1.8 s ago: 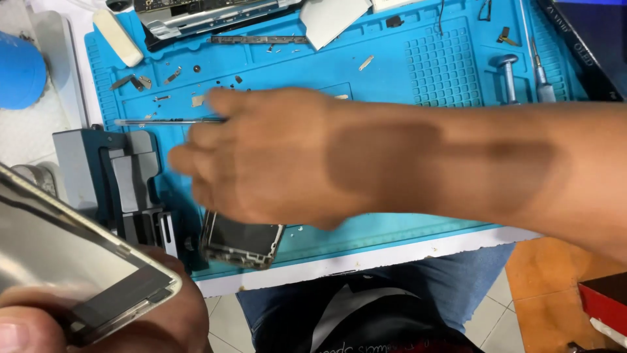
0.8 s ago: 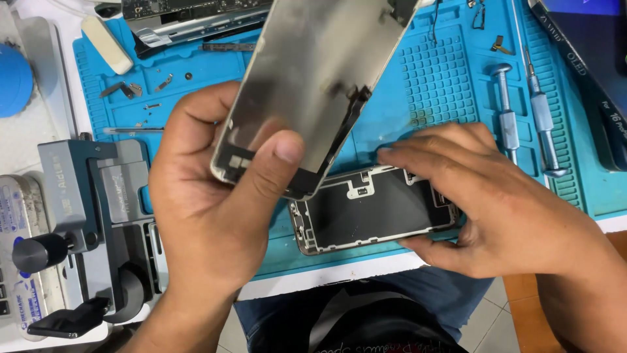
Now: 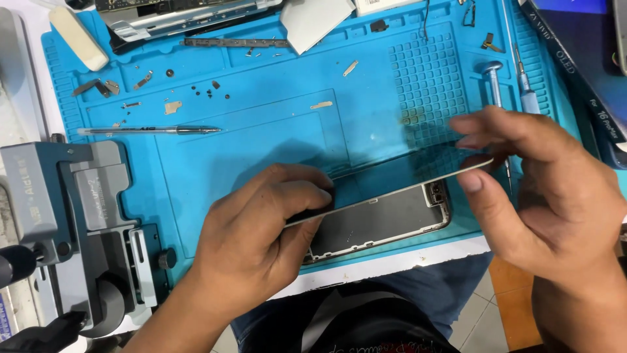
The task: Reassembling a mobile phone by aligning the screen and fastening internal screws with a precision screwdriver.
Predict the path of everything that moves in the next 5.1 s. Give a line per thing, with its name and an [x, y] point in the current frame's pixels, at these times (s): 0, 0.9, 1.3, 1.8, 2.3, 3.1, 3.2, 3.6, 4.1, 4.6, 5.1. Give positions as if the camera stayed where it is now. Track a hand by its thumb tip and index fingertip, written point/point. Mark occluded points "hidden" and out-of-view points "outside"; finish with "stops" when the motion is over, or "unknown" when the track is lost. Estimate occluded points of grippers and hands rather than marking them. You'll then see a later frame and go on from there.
black phone screen panel: [384, 184] [373, 187] [374, 187] [374, 196] stops
light blue precision screwdriver: [497, 101] [497, 101] [497, 101] [497, 101] [497, 101] [497, 101] [497, 101] [484, 119] [542, 241] [423, 216] [413, 212]
left hand: [315, 212]/[320, 200] [315, 203]/[327, 192] [302, 205]/[324, 196] [319, 218]/[327, 197] [315, 215]/[323, 194] stops
right hand: [470, 180]/[493, 114] [460, 177]/[459, 148] [472, 184]/[490, 157] [424, 240]/[439, 211] [423, 235]/[438, 218] outside/[626, 150] [577, 144]/[576, 130] [489, 139]/[506, 145] [543, 268]/[566, 247] [426, 249]/[429, 215] [421, 245]/[422, 216]

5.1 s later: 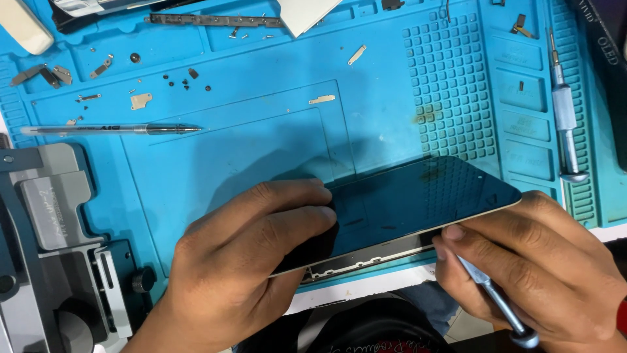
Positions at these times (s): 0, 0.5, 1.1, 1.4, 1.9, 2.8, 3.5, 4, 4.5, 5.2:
black phone screen panel: [388, 211] [389, 213] [386, 213] [386, 211] [390, 206] [387, 201] [384, 199] [387, 191] [388, 189] [386, 198]
light blue precision screwdriver: [474, 272] [481, 272] [477, 272] [475, 269] [462, 290] [411, 296] [416, 290] [411, 287] [407, 294] [421, 300]
left hand: [320, 235]/[330, 218] [321, 235]/[333, 217] [319, 237]/[329, 219] [320, 236]/[330, 217] [321, 233]/[331, 216] [315, 226]/[317, 208] [309, 227]/[316, 207] [311, 223]/[319, 203] [318, 227]/[316, 200] [319, 237]/[317, 205]
right hand: [437, 261]/[442, 231] [444, 261]/[454, 237] [441, 259]/[448, 235] [438, 262]/[442, 231] [446, 316]/[458, 286] [398, 264]/[378, 215] [403, 268]/[380, 212] [399, 264]/[381, 212] [400, 271]/[382, 217] [413, 272]/[387, 216]

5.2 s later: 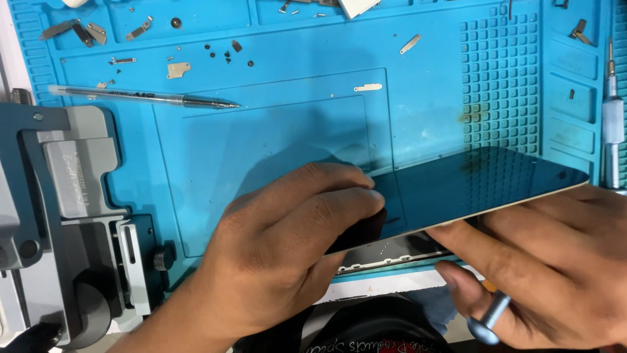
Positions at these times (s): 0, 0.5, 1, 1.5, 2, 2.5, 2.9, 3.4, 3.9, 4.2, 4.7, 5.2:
black phone screen panel: [447, 197] [447, 197] [445, 197] [443, 198] [446, 195] [448, 194] [447, 197] [450, 203] [446, 202] [448, 202] [441, 212] [439, 203]
light blue precision screwdriver: [498, 307] [471, 283] [468, 280] [471, 280] [462, 287] [438, 293] [431, 291] [431, 286] [446, 292] [435, 288] [602, 310] outside
left hand: [364, 232]/[371, 198] [369, 234]/[373, 195] [352, 228]/[369, 198] [363, 234]/[368, 197] [365, 236]/[371, 195] [367, 230]/[373, 195] [359, 224]/[372, 198] [355, 217]/[375, 203] [361, 218]/[376, 204] [360, 219]/[375, 205] [370, 229]/[377, 216] [353, 218]/[370, 205]
right hand: [453, 276]/[429, 216] [441, 268]/[419, 221] [442, 266]/[415, 220] [446, 274]/[417, 213] [441, 270]/[412, 213] [422, 284]/[415, 218] [428, 275]/[416, 233] [426, 265]/[437, 251] [433, 265]/[416, 224] [441, 271]/[407, 220] [554, 276]/[540, 240] outside/[612, 279]

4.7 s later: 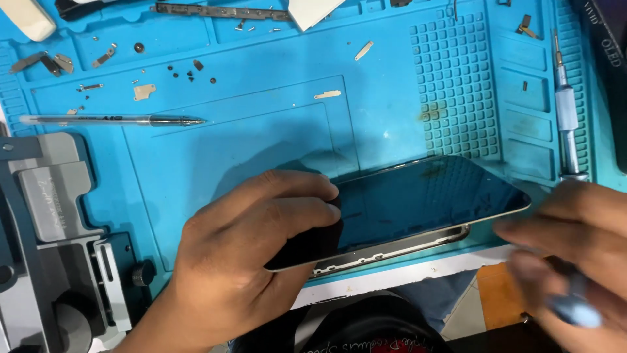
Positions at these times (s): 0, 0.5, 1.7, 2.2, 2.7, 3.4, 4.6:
light blue precision screwdriver: [570, 292] [597, 255] [591, 255] [497, 269] [484, 265] [482, 262] [484, 256]
left hand: [329, 230]/[332, 217] [310, 221]/[327, 208] [321, 223]/[351, 208] [334, 227]/[349, 209] [326, 221]/[349, 209] [322, 220]/[350, 211] [320, 224]/[348, 211]
right hand: [525, 263]/[510, 228] [593, 241]/[586, 261] [594, 228]/[596, 209] [455, 256]/[467, 229] [444, 241]/[456, 227] [443, 245]/[456, 227] [444, 246]/[460, 225]

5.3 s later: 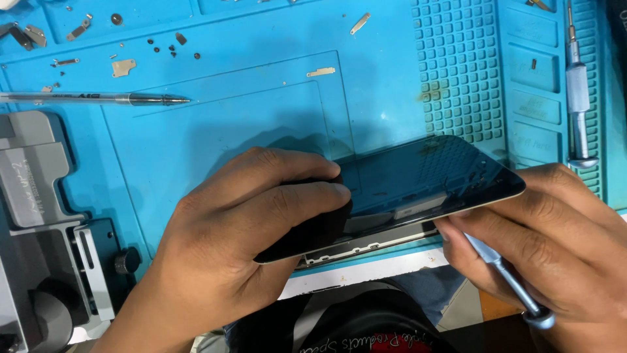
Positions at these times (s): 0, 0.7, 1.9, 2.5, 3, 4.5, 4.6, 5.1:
light blue precision screwdriver: [483, 250] [473, 258] [479, 257] [478, 258] [478, 257] [496, 264] [492, 261] [498, 258]
right hand: [442, 232]/[455, 217] [442, 239]/[449, 222] [444, 238]/[449, 215] [442, 239]/[450, 218] [439, 240]/[452, 220] [459, 235]/[463, 208] [457, 235]/[469, 215] [463, 227]/[460, 209]

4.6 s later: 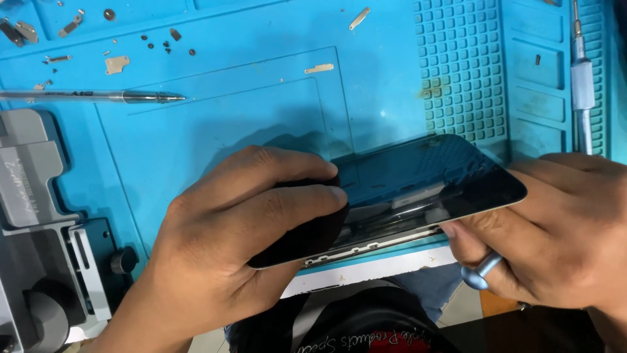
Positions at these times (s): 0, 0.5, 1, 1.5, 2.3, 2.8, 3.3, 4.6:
black phone screen panel: [381, 198] [383, 193] [383, 186] [383, 183] [429, 176] [443, 182] [434, 186] [432, 191]
light blue precision screwdriver: [490, 263] [496, 260] [517, 229] [542, 194] [531, 199] [528, 197] [610, 264] [479, 267]
left hand: [302, 213]/[338, 196] [310, 207]/[331, 195] [299, 208]/[327, 189] [287, 206]/[318, 176] [379, 247]/[382, 209] [403, 242]/[417, 197] [418, 244]/[421, 159] [419, 253]/[420, 165]
right hand: [455, 236]/[467, 215] [460, 228]/[458, 210] [548, 163]/[545, 114] [504, 193]/[475, 130] [505, 204]/[473, 138] [511, 213]/[480, 124] [562, 256]/[557, 255] [438, 250]/[454, 231]

